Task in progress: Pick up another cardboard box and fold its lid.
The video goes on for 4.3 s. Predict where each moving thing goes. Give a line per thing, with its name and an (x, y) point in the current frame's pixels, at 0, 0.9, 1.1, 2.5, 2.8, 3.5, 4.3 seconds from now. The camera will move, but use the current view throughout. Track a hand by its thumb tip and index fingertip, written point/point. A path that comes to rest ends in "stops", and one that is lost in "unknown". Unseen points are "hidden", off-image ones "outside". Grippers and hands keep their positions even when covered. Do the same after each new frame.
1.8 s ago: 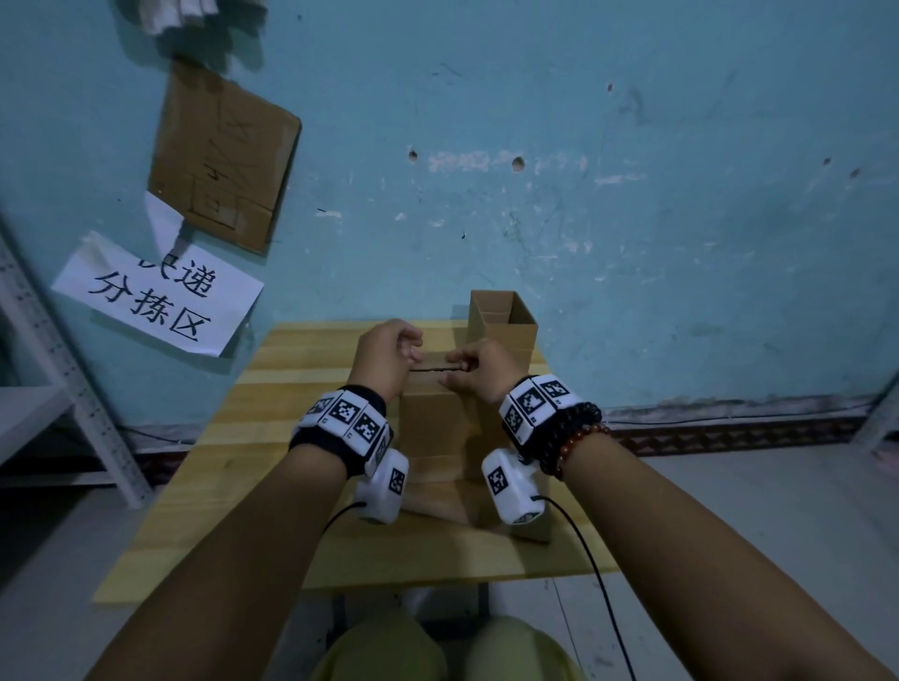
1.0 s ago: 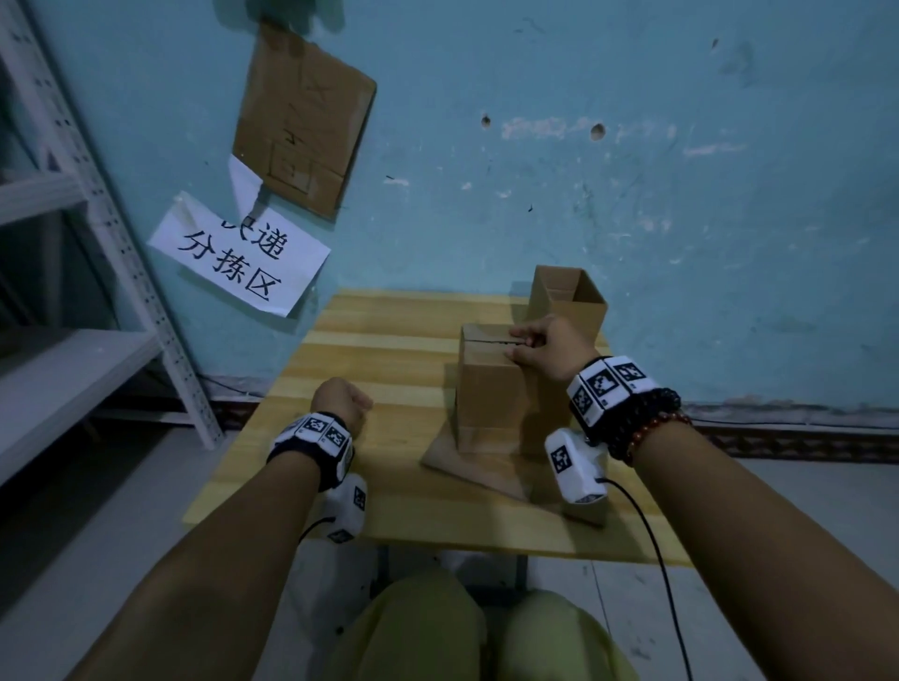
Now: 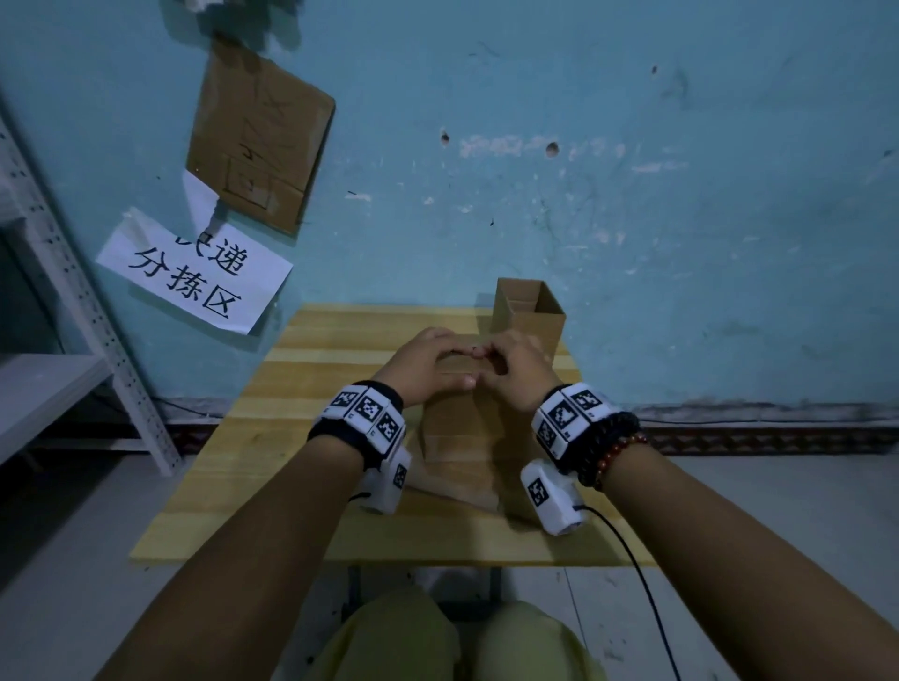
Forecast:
brown cardboard box: (464, 413) (475, 394) (478, 394) (473, 392) (478, 393) stops
left hand: (473, 380)/(477, 349) (458, 316)/(453, 318) (460, 324)/(459, 320) (439, 357)/(467, 361) (437, 371)/(461, 360) (444, 332)/(460, 333) (451, 387)/(420, 316)
right hand: (473, 373)/(476, 353) (479, 377)/(472, 364) (483, 376)/(477, 362) (498, 389)/(498, 373) (519, 387)/(503, 346) (513, 372)/(535, 335) (522, 375)/(537, 341)

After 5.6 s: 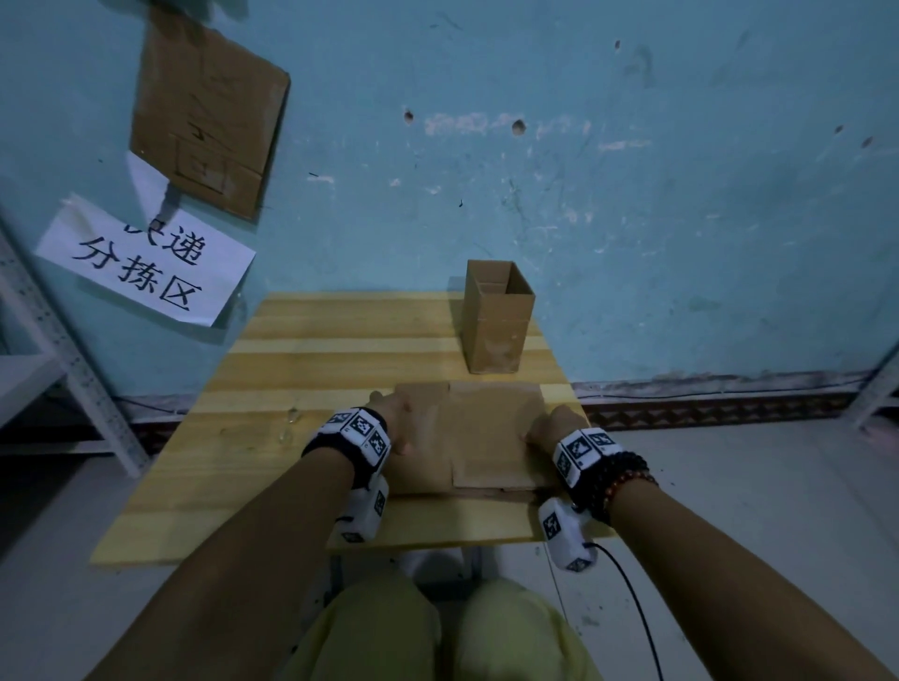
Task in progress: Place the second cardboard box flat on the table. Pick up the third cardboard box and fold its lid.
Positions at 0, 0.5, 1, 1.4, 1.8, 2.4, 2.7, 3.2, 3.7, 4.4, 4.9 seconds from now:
brown cardboard box: (466, 434) (469, 433) (465, 431) (455, 431) (464, 425) (459, 418) (455, 462) stops
narrow brown cardboard box: (497, 317) (497, 317) (497, 317) (497, 317) (497, 317) (516, 306) (492, 268) (460, 306) (456, 295) (473, 381) (464, 384)
left hand: (406, 446)/(404, 404) (447, 500)/(482, 432) (426, 488)/(454, 418) (427, 480)/(440, 438) (432, 414)/(436, 418) (424, 387)/(433, 384) (449, 345)/(412, 283) (455, 340)/(451, 274) (453, 343)/(443, 291) (433, 345)/(432, 336) (451, 322)/(438, 334)
right hand: (532, 435)/(551, 430) (520, 439)/(541, 407) (499, 484)/(515, 411) (513, 496)/(491, 414) (495, 366)/(509, 308) (532, 294)/(528, 294) (537, 231)/(540, 246) (497, 283)/(503, 236) (469, 347)/(471, 239) (463, 375)/(456, 313) (478, 328)/(465, 319)

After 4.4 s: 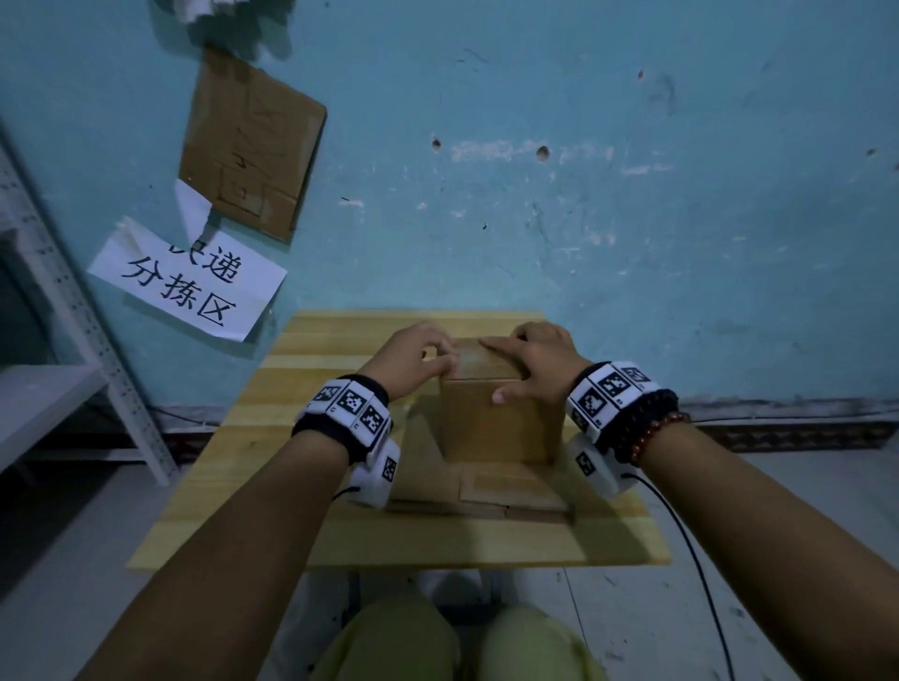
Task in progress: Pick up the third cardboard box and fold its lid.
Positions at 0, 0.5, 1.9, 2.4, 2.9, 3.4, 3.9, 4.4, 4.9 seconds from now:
left hand: (460, 365)/(458, 357) (476, 343)/(463, 354) (477, 340)/(484, 345) (477, 349)/(479, 354) (474, 352)/(480, 345) (483, 342)/(486, 331) (469, 341)/(468, 343) (473, 346)/(487, 331) (484, 356)/(476, 354)
right hand: (488, 395)/(482, 334) (503, 349)/(490, 339) stops

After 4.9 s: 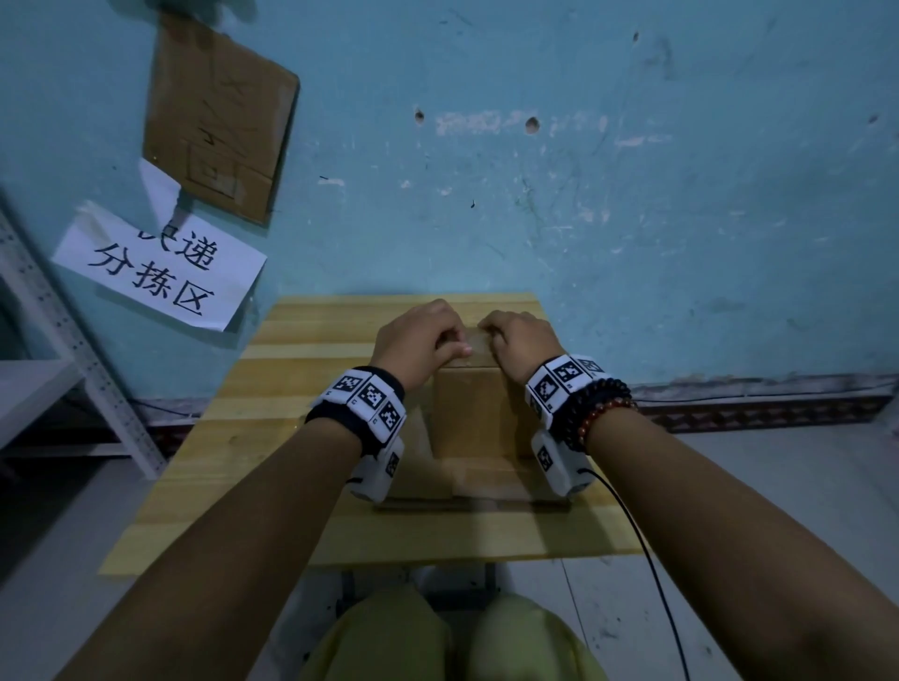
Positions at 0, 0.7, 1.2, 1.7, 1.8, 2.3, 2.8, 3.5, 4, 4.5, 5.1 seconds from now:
left hand: (471, 342)/(463, 341) (449, 327)/(462, 314) (459, 327)/(454, 330) (445, 328)/(452, 326) (445, 328)/(453, 332) (459, 324)/(453, 339) (454, 340)/(454, 336) (461, 342)/(446, 338) (439, 330)/(436, 334) (454, 339)/(438, 344) (439, 341)/(431, 351)
right hand: (496, 334)/(482, 322) (496, 336)/(483, 324) (495, 337)/(482, 324) (494, 336)/(482, 324) (494, 337)/(482, 325) (492, 337)/(483, 325) (493, 335)/(482, 323) (494, 336)/(483, 324) (465, 335)/(481, 334) stops

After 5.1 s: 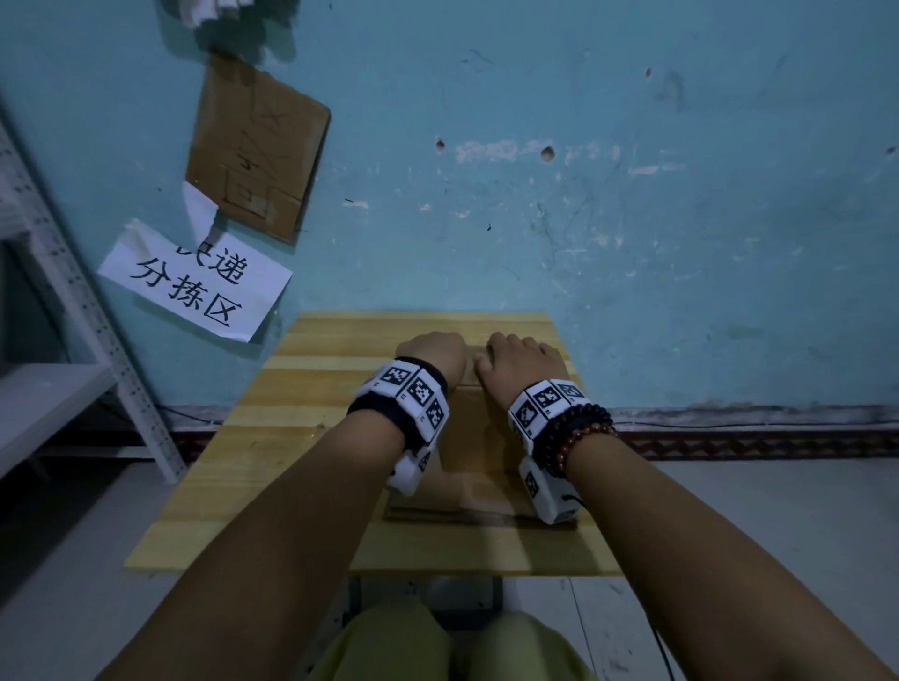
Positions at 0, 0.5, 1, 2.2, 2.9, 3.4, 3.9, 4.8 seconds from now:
left hand: (452, 357)/(444, 366) (452, 356)/(451, 357) (463, 355)/(447, 351) (460, 352)/(451, 351) (443, 355)/(437, 362) (458, 354)/(452, 364) (458, 359)/(445, 373) (454, 327)/(454, 344)
right hand: (480, 353)/(494, 347) (481, 352)/(495, 348) (480, 352)/(495, 348) (482, 353)/(496, 350) (482, 353)/(496, 350) (484, 354)/(497, 348) (482, 354)/(496, 348) (454, 390)/(466, 311)

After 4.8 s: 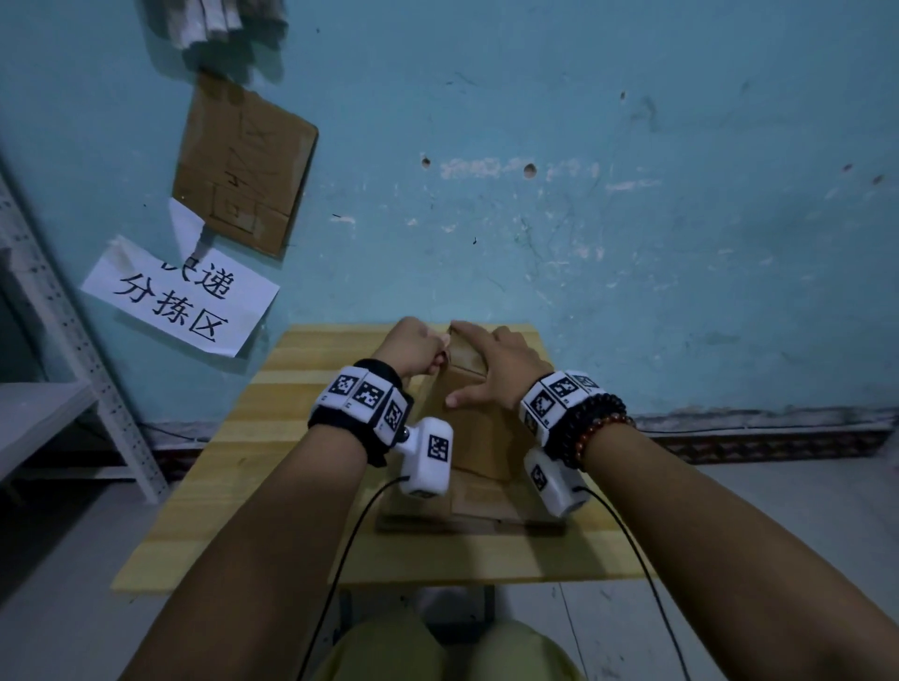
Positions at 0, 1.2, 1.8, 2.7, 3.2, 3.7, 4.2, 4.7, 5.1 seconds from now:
left hand: (443, 340)/(443, 356) (461, 333)/(470, 345) (487, 339)/(467, 347) (485, 370)/(489, 362) (496, 375)/(494, 378) (495, 369)/(494, 372) (486, 347)/(484, 366) (491, 344)/(480, 362) (489, 354)/(496, 363)
right hand: (444, 401)/(454, 324) (455, 407)/(465, 337) (472, 410)/(486, 339) (473, 428)/(506, 367) stops

